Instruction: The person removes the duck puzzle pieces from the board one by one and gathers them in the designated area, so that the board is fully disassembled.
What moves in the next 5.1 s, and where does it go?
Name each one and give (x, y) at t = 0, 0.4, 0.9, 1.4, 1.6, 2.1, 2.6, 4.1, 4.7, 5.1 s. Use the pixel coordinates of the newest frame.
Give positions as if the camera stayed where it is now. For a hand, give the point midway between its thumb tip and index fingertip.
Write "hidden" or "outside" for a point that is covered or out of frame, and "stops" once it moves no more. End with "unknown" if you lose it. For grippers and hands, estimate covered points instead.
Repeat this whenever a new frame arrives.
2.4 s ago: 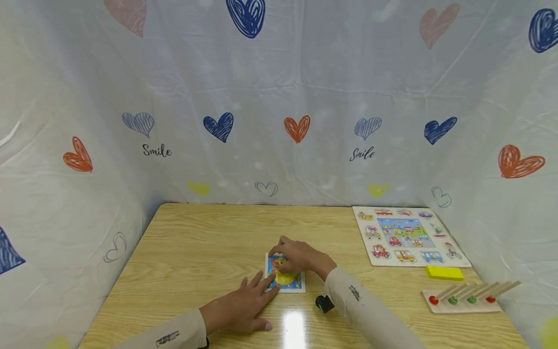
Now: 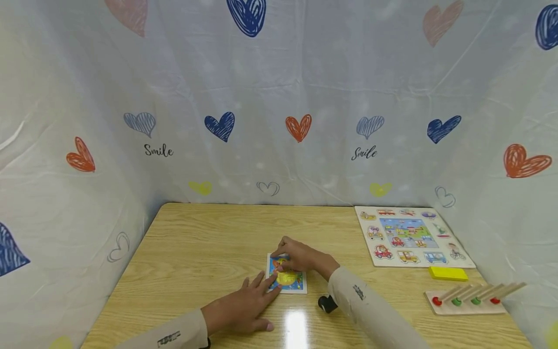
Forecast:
blue puzzle piece with orange duck beak: (275, 262) (275, 262) (275, 261) (276, 259) (277, 259) (286, 253) (313, 255) (315, 257) (316, 257) hidden
right hand: (272, 264) (272, 264) (271, 263) (271, 261) (271, 260) (281, 252) (308, 255) (314, 258) (315, 256) (297, 259)

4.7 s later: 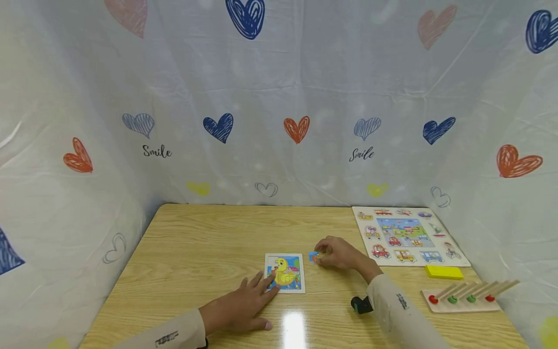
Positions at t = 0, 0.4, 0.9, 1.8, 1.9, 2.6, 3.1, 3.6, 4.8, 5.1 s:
right hand: (313, 256) (295, 258) (284, 263) (280, 263) stops

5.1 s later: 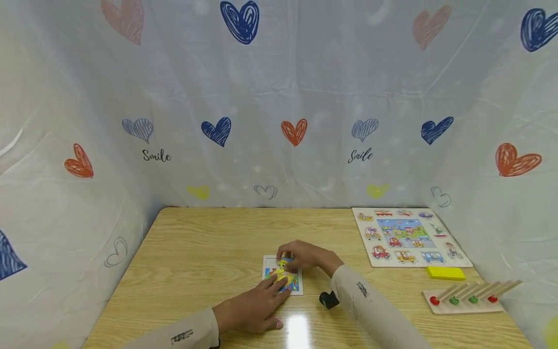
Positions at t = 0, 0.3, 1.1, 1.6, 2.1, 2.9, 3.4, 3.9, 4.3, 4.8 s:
puzzle piece with yellow duck head: (284, 262) (289, 258) (325, 255) (335, 256) (336, 258) (333, 259) (330, 259) (329, 258) hidden hidden
right hand: (279, 266) (285, 260) (321, 254) (330, 257) (333, 260) (329, 259) (327, 261) (328, 258) (307, 257) (286, 268)

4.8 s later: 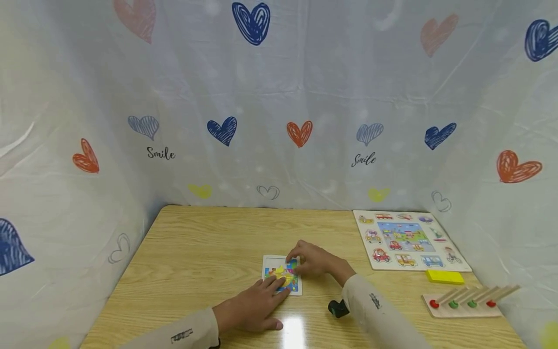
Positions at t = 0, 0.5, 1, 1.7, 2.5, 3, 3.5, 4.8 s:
blue puzzle piece with green and pink detail: (293, 265) (293, 265) (294, 264) (294, 263) (318, 252) (343, 254) (349, 257) (348, 259)
right hand: (288, 268) (287, 270) (288, 269) (289, 264) (313, 253) (338, 253) (346, 257) (346, 262)

